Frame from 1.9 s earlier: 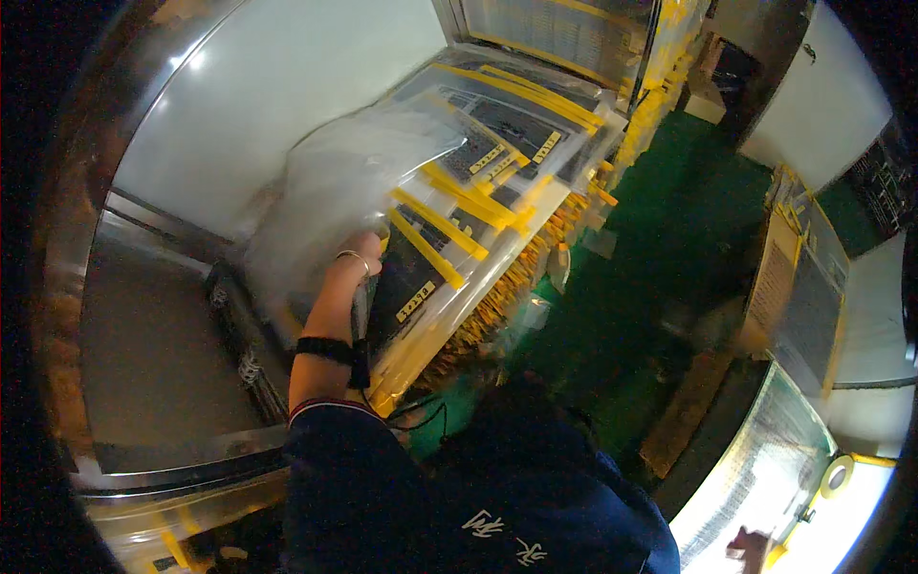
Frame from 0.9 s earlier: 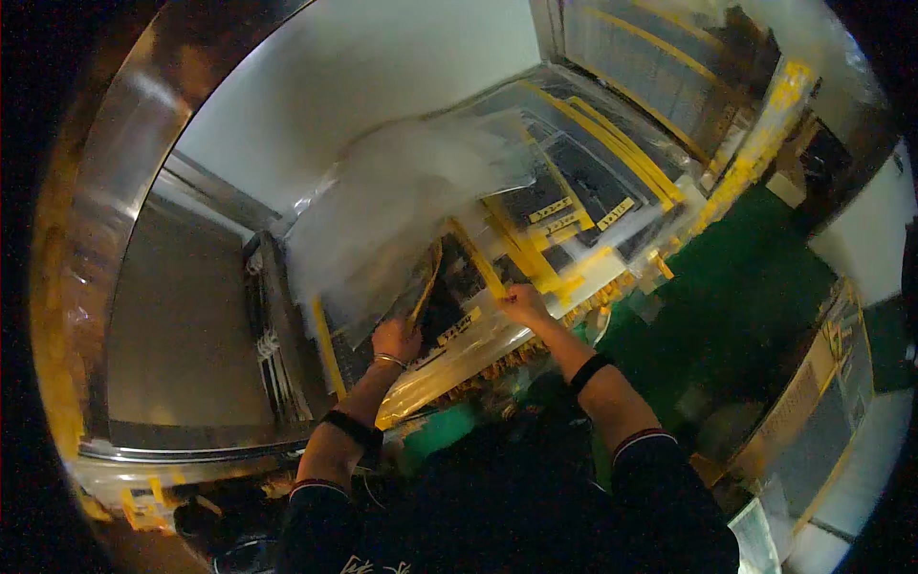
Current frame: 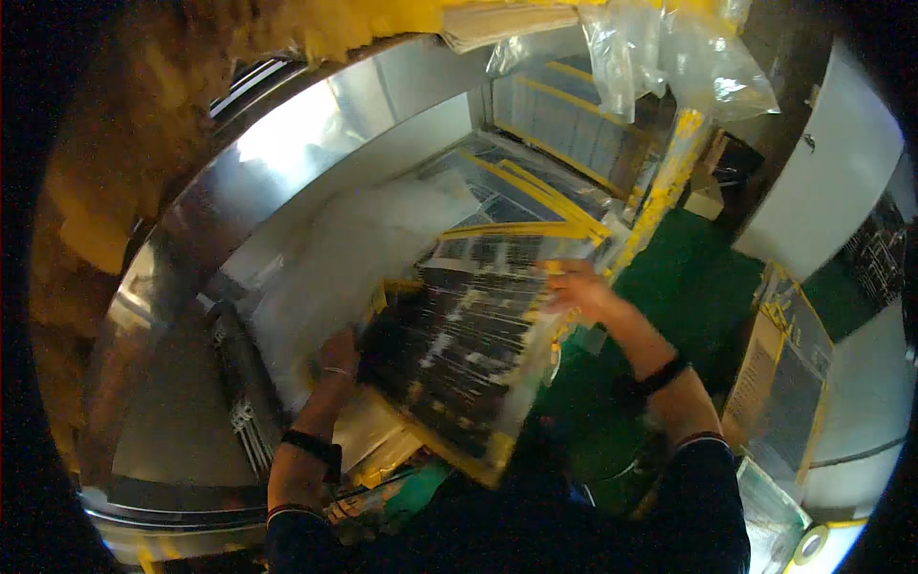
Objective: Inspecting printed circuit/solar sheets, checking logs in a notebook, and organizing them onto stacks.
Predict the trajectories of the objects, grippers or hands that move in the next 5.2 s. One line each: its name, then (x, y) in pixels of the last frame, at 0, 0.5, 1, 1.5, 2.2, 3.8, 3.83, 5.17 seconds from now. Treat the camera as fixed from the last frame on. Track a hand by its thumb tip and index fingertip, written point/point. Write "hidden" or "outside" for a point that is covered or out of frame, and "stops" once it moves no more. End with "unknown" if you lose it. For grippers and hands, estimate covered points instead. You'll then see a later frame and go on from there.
yellow-edged plastic sleeve with black printed film: (459, 349) (654, 354) (756, 455) (718, 500) (760, 420) (741, 391) stops
clear plastic sheet: hidden hidden hidden outside outside (668, 571) (666, 573) (641, 557)
yellow-edged film sleeve with yellow label: (344, 337) (366, 371) hidden hidden hidden hidden hidden hidden
left hand: (347, 344)/(347, 333) (478, 402)/(476, 377) (656, 436)/(642, 453) (689, 453)/(699, 450) (715, 358)/(713, 356) (678, 465)/(696, 450) (676, 469)/(695, 456) (653, 508)/(657, 505)
right hand: (543, 282)/(531, 269) (775, 339)/(773, 318) (822, 530)/(830, 515) outside (717, 505)/(712, 513) outside outside outside

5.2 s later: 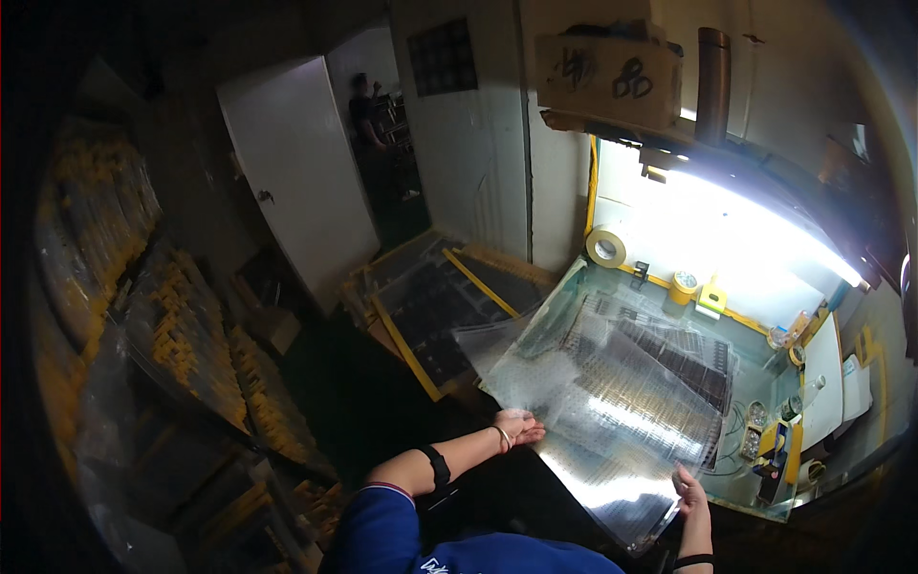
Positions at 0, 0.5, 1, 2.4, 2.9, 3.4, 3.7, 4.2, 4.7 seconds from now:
yellow-edged plastic sleeve with black printed film: (442, 316) (442, 316) (434, 321) (439, 313) (407, 284) stops
clear plastic sheet: (588, 423) (588, 425) (577, 385) (428, 425) (386, 346) (403, 323) (393, 326) (394, 328) (403, 294)
left hand: (534, 420)/(533, 414) (503, 389)/(500, 383) (425, 377)/(425, 377) (389, 373)/(395, 356) (363, 290)/(382, 310) (368, 357)/(377, 357) (343, 358)/(350, 359) (352, 357)/(353, 357) (396, 375)/(404, 358)
right hand: (684, 468)/(678, 465) (677, 469)/(684, 447) (663, 486)/(673, 463) (440, 528)/(478, 522) (433, 473)/(470, 475) (414, 389)/(427, 392) (450, 396)/(453, 405) (422, 382)/(436, 374) (396, 345)/(405, 344)

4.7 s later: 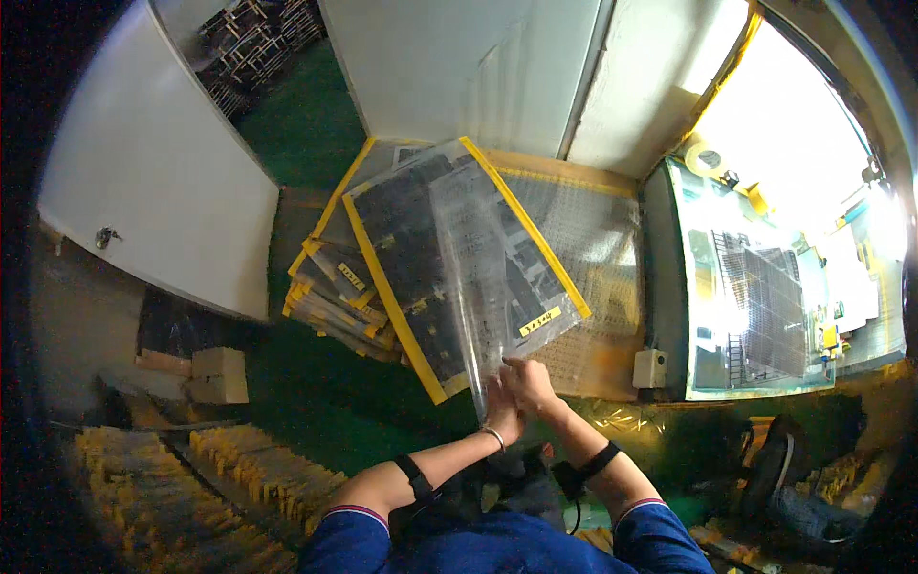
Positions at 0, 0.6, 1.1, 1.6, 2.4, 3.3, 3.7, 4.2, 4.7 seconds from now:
yellow-edged plastic sleeve with black printed film: (459, 264) (459, 264) (468, 239) (471, 233) (461, 265) (471, 273) (459, 282) (474, 275) (458, 259)
clear plastic sheet: (476, 287) (586, 346) (562, 386) (551, 363) (500, 341) (473, 316) (461, 289) hidden hidden
left hand: (520, 407)/(514, 378) (463, 375)/(466, 362) (458, 292)/(448, 296) (481, 252)/(472, 258) (487, 367)/(489, 366) (494, 387)/(491, 388) (445, 372)/(432, 358) (460, 380)/(456, 387) (461, 356)/(457, 369)
right hand: (504, 371)/(505, 357) (645, 451)/(642, 439) (640, 502)/(638, 491) (631, 485)/(627, 471) (596, 426)/(601, 430) (535, 414)/(530, 407) (530, 392)/(521, 398) (517, 364)/(500, 377) (531, 315)/(509, 323)

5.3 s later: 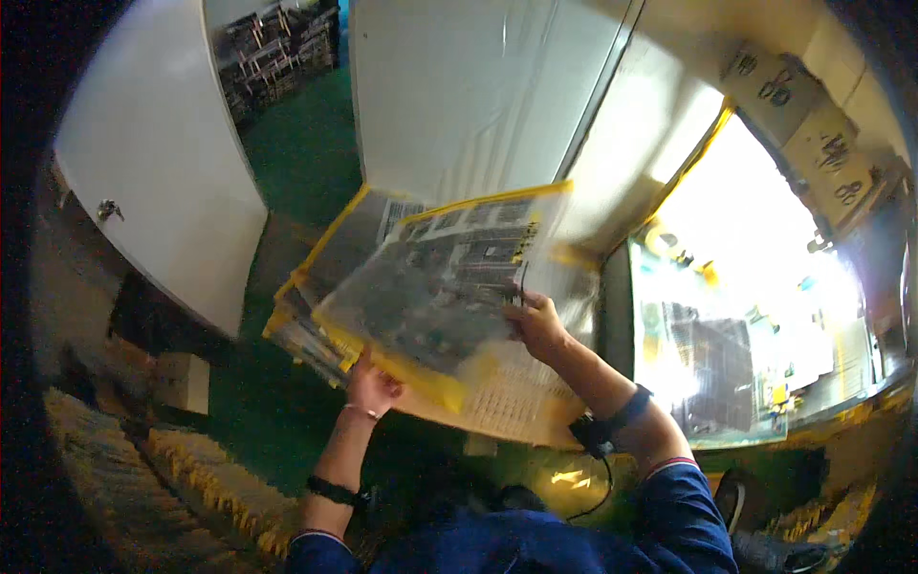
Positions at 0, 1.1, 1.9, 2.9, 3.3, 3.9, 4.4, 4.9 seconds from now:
yellow-edged plastic sleeve with black printed film: (442, 294) outside outside (496, 519) (533, 505) (535, 487) (564, 501) (511, 370)
left hand: (367, 353)/(388, 362) outside outside outside outside outside outside outside
right hand: (507, 306)/(501, 295) outside (550, 397)/(487, 393) (557, 425)/(543, 405) (516, 493)/(493, 478) (637, 406)/(603, 395) (669, 428)/(639, 418) (666, 231)/(651, 232)

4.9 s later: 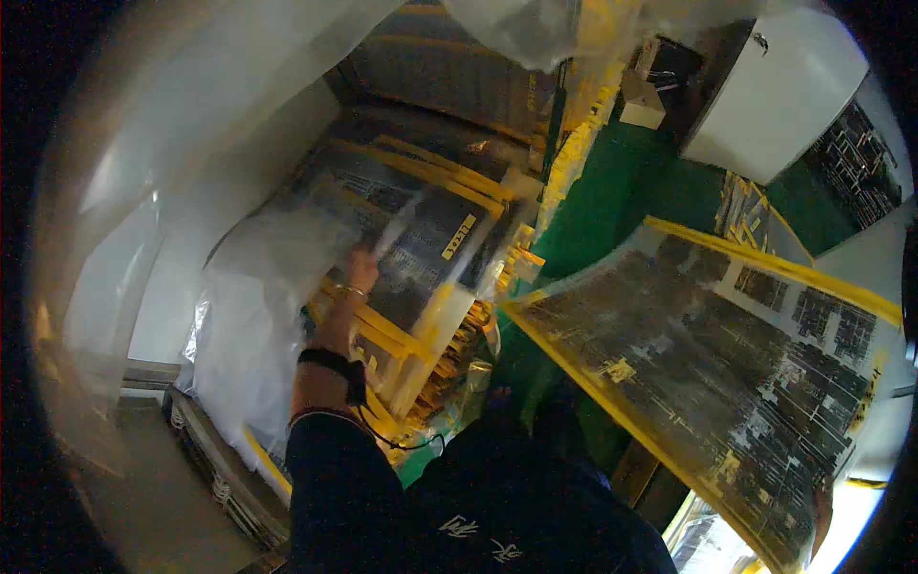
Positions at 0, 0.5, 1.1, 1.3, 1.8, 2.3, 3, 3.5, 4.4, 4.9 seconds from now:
yellow-edged plastic sleeve with black printed film: (710, 376) (596, 311) (461, 201) (420, 218) hidden hidden hidden hidden hidden hidden
small yellow-edged film sleeves: (366, 237) (374, 176) hidden hidden hidden hidden hidden hidden hidden hidden
bunch of transparent grid-printed films: hidden hidden hidden hidden (667, 556) (667, 556) (652, 568) (654, 571) outside outside
left hand: (375, 263)/(369, 248) (354, 192)/(338, 194) (385, 257)/(382, 233) (359, 296)/(353, 272) (484, 260)/(496, 236) (657, 512)/(668, 512) (693, 528)/(688, 522) (695, 537)/(694, 522) (730, 561)/(730, 564) (729, 566)/(729, 568)
right hand: (805, 500)/(805, 487) (733, 410)/(726, 400) (469, 242)/(468, 237) (446, 256)/(440, 251) (573, 349)/(575, 339) outside outside outside outside outside

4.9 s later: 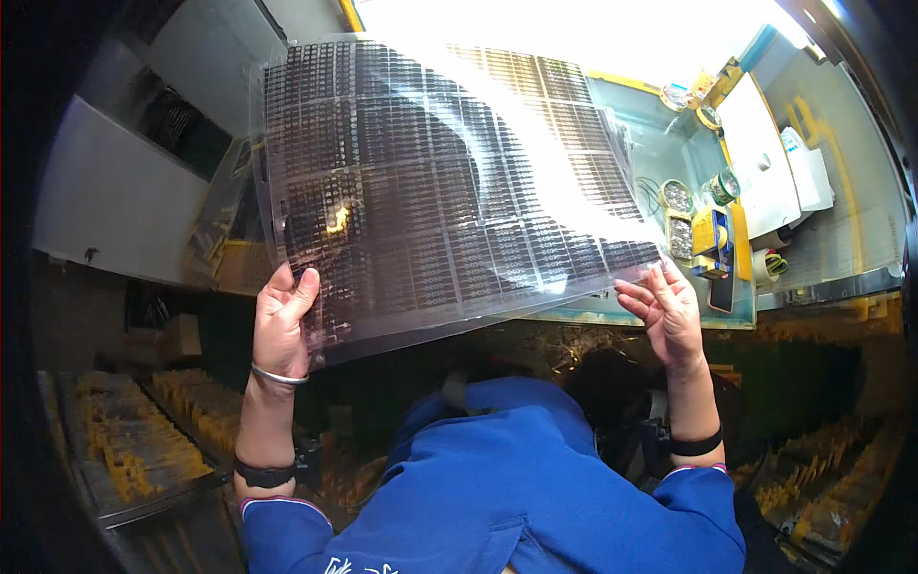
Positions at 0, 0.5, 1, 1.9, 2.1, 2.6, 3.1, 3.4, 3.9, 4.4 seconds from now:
bunch of transparent grid-printed films: (445, 189) (447, 195) (435, 191) (330, 195) (307, 218) (366, 162) (426, 176) (441, 161) stops
white spiral notebook marked 2026: hidden hidden hidden hidden hidden (748, 171) (563, 286) (567, 289) (555, 283) (501, 260)
left hand: (311, 269)/(323, 254) (310, 270)/(322, 254) (303, 266)/(316, 250) (261, 311)/(258, 304) (260, 314)/(258, 308) (306, 236)/(307, 234) (355, 223)/(354, 221) (439, 291)/(427, 250) (512, 364)/(518, 320) (419, 317)/(397, 303)

